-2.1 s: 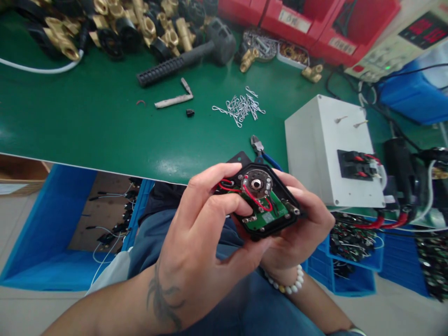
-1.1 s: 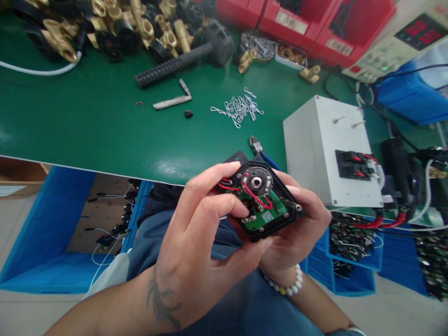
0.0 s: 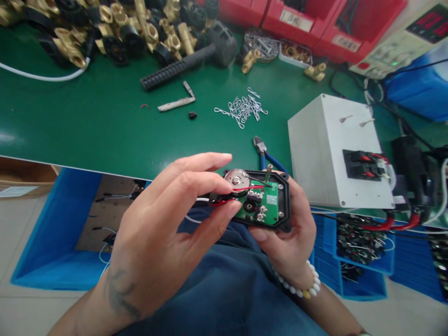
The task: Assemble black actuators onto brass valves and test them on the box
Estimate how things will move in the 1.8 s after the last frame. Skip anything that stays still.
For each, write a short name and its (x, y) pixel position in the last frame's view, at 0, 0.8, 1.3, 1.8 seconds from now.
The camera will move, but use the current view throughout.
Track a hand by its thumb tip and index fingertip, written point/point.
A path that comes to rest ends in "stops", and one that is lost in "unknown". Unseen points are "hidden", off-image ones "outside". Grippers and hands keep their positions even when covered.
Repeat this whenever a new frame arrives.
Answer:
black actuator with motor and white cable: (253, 198) (247, 204) (244, 213) (250, 206)
green circuit board: (259, 203) (250, 208) (251, 216) (259, 211)
left hand: (229, 200)/(233, 194) (232, 202)/(231, 199) (238, 212)/(241, 194) (255, 231)/(241, 179)
right hand: (241, 233)/(272, 173) (230, 241)/(259, 176) (232, 255)/(264, 181) (307, 245)/(317, 181)

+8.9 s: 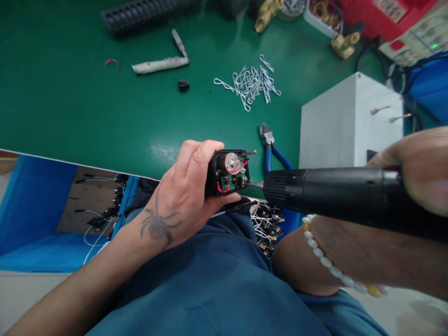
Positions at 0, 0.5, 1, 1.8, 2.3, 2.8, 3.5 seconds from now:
black actuator with motor and white cable: (230, 172) (230, 171) (236, 164) (233, 142) (227, 151) (228, 155) (226, 155)
green circuit board: (234, 180) (234, 179) (239, 177) (242, 165) (227, 186) hidden hidden
left hand: (236, 189)/(233, 148) (235, 189)/(233, 147) (224, 195)/(227, 107) (241, 172)/(243, 150) (213, 184)/(226, 160) unknown

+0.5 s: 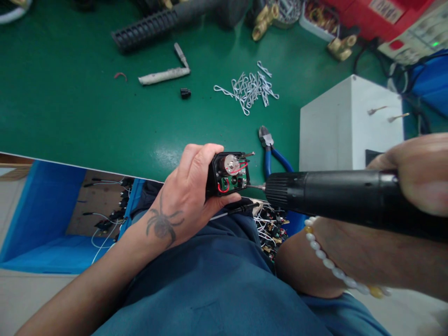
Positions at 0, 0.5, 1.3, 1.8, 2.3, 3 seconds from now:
black actuator with motor and white cable: (230, 173) (233, 165) (232, 145) (227, 154) (228, 157) (226, 157)
green circuit board: (234, 180) (236, 177) (241, 166) (225, 185) hidden hidden
black electric screwdriver with red cord: hidden (414, 116) (290, 164) (288, 165) (290, 165) (287, 162)
left hand: (236, 190)/(232, 149) (222, 194)/(225, 114) (239, 173)/(239, 152) (212, 184)/(223, 162) unknown

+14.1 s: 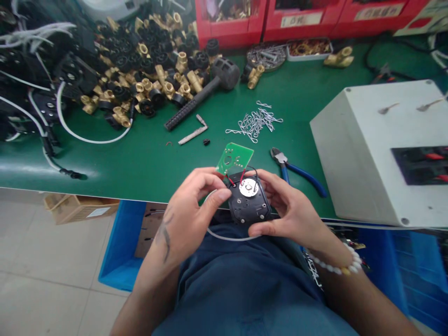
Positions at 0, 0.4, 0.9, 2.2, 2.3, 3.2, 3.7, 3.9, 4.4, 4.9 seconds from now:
black actuator with motor and white cable: (248, 201) (246, 196) (247, 197) (244, 193) (246, 195) (245, 189) (246, 192) (252, 195) (247, 197) (250, 200)
green circuit board: (234, 161) (235, 155) (232, 158) (234, 152) (235, 153) (234, 151) (234, 151) (245, 148) (242, 154) (249, 153)
left hand: (224, 185)/(222, 189) (215, 167)/(215, 169) (231, 213)/(236, 222) (211, 164)/(210, 165) (228, 183)/(227, 186) (255, 204)/(246, 213) (233, 187)/(231, 191) (207, 161)/(206, 165) (252, 192)/(245, 176) (257, 192)/(251, 179)
right hand: (244, 236)/(241, 176) (246, 234)/(241, 174) (243, 238)/(241, 177) (242, 230)/(242, 173) (243, 231)/(242, 173) (240, 218)/(242, 173) (240, 224)/(243, 172) (250, 228)/(250, 170) (241, 234)/(242, 171) (241, 234)/(244, 175)

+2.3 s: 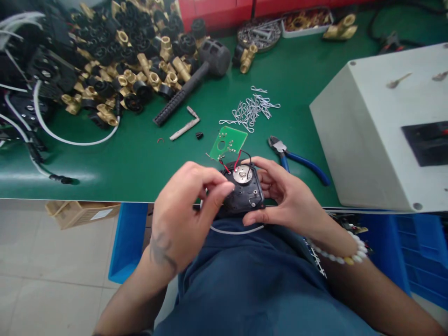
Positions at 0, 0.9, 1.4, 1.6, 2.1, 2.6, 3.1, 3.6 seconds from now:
black actuator with motor and white cable: (243, 189) (242, 183) (243, 186) (250, 189) (244, 192) (248, 195) (250, 192) (252, 192)
green circuit board: (228, 145) (227, 143) (228, 143) (239, 139) (236, 145) (243, 144) (242, 140) (249, 137)
left hand: (223, 178)/(222, 181) (253, 199)/(244, 209) (228, 182)/(227, 187) (201, 156)/(201, 160) (249, 185)/(241, 170) (254, 186)/(248, 172) (255, 181)/(249, 168) (259, 182)/(251, 169)
right hand: (242, 228)/(238, 166) (238, 214)/(239, 166) (239, 220)/(239, 165) (249, 225)/(246, 162) (240, 232)/(238, 164) (240, 231)/(240, 168) (241, 229)/(242, 166) (244, 230)/(243, 165)

